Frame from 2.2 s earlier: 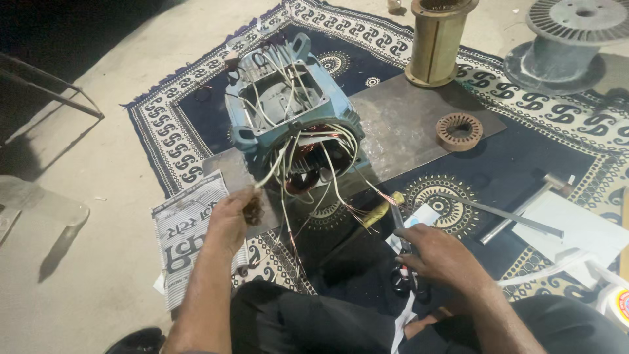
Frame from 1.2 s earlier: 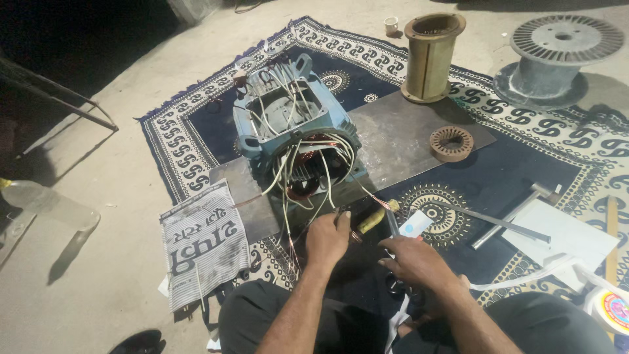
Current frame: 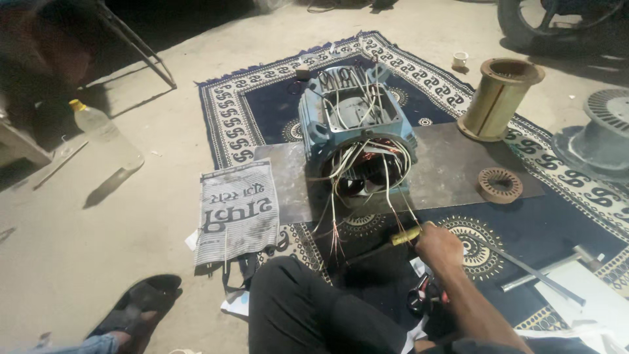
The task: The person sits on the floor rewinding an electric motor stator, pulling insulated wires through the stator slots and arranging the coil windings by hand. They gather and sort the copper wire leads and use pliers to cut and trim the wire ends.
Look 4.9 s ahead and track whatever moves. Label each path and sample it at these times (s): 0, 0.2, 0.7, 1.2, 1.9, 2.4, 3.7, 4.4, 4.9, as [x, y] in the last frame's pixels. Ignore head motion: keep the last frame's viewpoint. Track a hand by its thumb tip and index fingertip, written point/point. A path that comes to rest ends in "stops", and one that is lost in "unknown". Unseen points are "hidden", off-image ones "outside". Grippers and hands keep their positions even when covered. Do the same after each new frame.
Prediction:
white cloth tape strip: [413, 334] [413, 334] [413, 334] [413, 334] [413, 334] [372, 346] [522, 251] [472, 253] [448, 258]
left hand: outside outside [405, 347]/[388, 327] [354, 329]/[348, 324] [306, 302]/[300, 282] outside/[321, 326] [328, 340]/[331, 317] [295, 305]/[277, 274] [288, 259]/[268, 235]
right hand: [425, 240]/[427, 236] [440, 250]/[447, 246] [446, 251]/[451, 246] [454, 250]/[470, 241] [439, 250]/[446, 247] [366, 349]/[374, 332] [532, 259]/[523, 252] [484, 256]/[491, 250] [449, 259]/[450, 254]

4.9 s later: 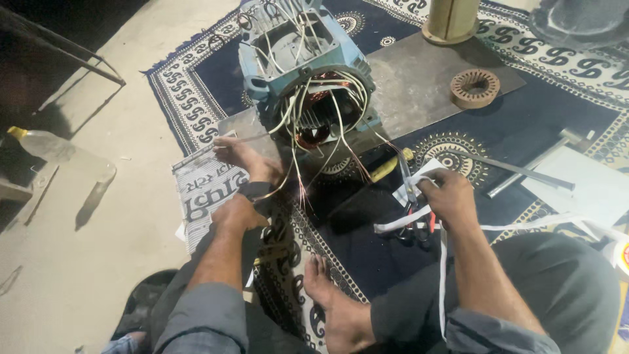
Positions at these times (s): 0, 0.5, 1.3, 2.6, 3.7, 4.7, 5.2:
white cloth tape strip: [425, 181] [394, 177] [428, 153] [418, 188] stops
left hand: [266, 225]/[242, 208] [265, 208]/[238, 197] [291, 197]/[256, 174] [329, 166]/[331, 167] [331, 158]/[335, 158] [300, 216]/[314, 220] [324, 219]/[332, 225]
right hand: [422, 181]/[424, 176] [412, 180]/[422, 166] [435, 165]/[431, 156] [426, 138]/[422, 152] [420, 144]/[423, 148] [428, 181]/[437, 176] [432, 189]/[438, 186]

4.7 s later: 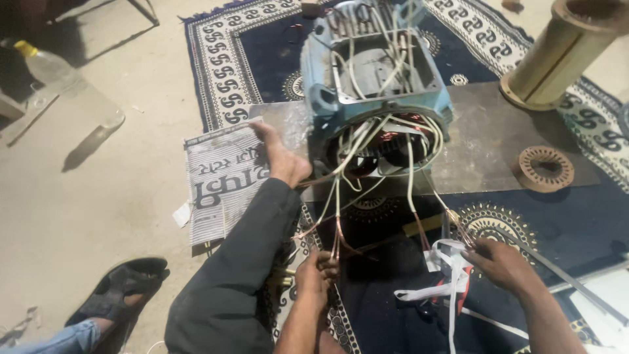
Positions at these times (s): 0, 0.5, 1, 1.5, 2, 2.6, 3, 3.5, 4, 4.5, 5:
thin sleeved copper lead: [338, 208] [337, 206] [337, 206] [337, 206] [337, 206] [337, 206] [331, 191] [316, 205] [308, 206] [306, 202] [334, 202]
left hand: [316, 246]/[330, 255] [342, 261]/[348, 269] [297, 248]/[313, 258] [296, 231]/[301, 248] [294, 245]/[303, 255] [288, 235]/[282, 224] [339, 201]/[330, 193] [327, 193]/[329, 195] [326, 185]/[324, 184] [322, 182]/[321, 185] [322, 218]/[324, 218]
right hand: [466, 255]/[474, 249] [466, 264]/[471, 259] [462, 261]/[467, 253] [459, 262]/[463, 255] [460, 262]/[464, 253] [461, 256]/[467, 243] [457, 260]/[462, 242] [460, 257]/[463, 242] [460, 246]/[462, 234] [460, 245]/[461, 233] [454, 257]/[458, 246]

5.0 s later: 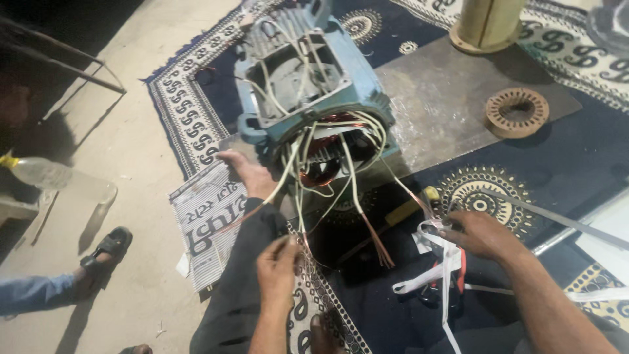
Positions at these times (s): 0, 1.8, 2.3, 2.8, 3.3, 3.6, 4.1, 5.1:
left hand: [293, 238]/[297, 236] [266, 207]/[279, 208] [305, 292]/[319, 284] [290, 283]/[282, 261] [307, 265]/[285, 236] [315, 223]/[289, 200] [295, 222]/[289, 203] [353, 195]/[366, 183]

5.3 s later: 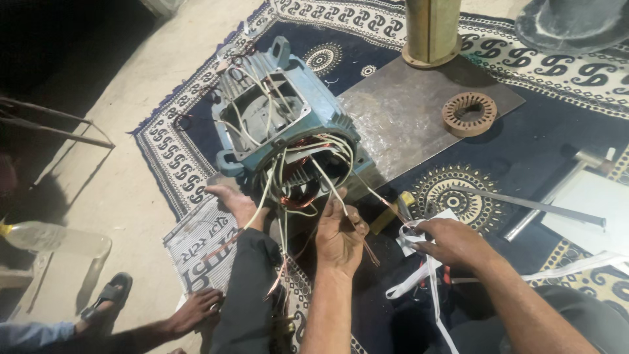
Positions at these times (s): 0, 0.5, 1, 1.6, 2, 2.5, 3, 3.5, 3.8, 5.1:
left hand: [335, 205]/[342, 194] [332, 214]/[341, 202] [362, 191]/[374, 189] [369, 193]/[376, 190] [397, 217]/[398, 213] [381, 270]/[380, 270] [283, 299]/[284, 293] [329, 283]/[311, 268] [335, 248]/[313, 236] [379, 242]/[384, 246]
right hand: [415, 247]/[417, 232] [411, 242]/[410, 226] [418, 237]/[418, 222] [417, 234]/[418, 220] [420, 237]/[419, 222] [419, 245]/[422, 229] [414, 258]/[416, 241] [389, 300]/[390, 279] [389, 297]/[387, 275] [414, 274]/[412, 262]

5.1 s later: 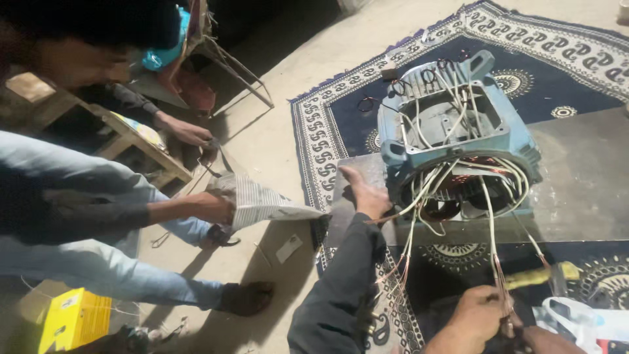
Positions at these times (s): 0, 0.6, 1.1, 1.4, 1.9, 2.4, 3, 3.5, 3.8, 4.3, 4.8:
left hand: [512, 299]/[516, 307] [488, 342]/[491, 349] [425, 241]/[402, 215] [432, 214]/[424, 182] [434, 198]/[444, 173] [428, 181]/[438, 170] [409, 204]/[403, 189] [416, 193]/[407, 188] [415, 198]/[409, 190] [415, 194]/[406, 179] [397, 221]/[390, 209]
right hand: outside/[535, 343] outside/[519, 335] outside/[517, 334] outside/[517, 333] outside/[515, 335] outside/[516, 338] outside/[518, 333] outside/[514, 332] [508, 353]/[512, 330] [506, 351]/[511, 337] outside/[526, 329]

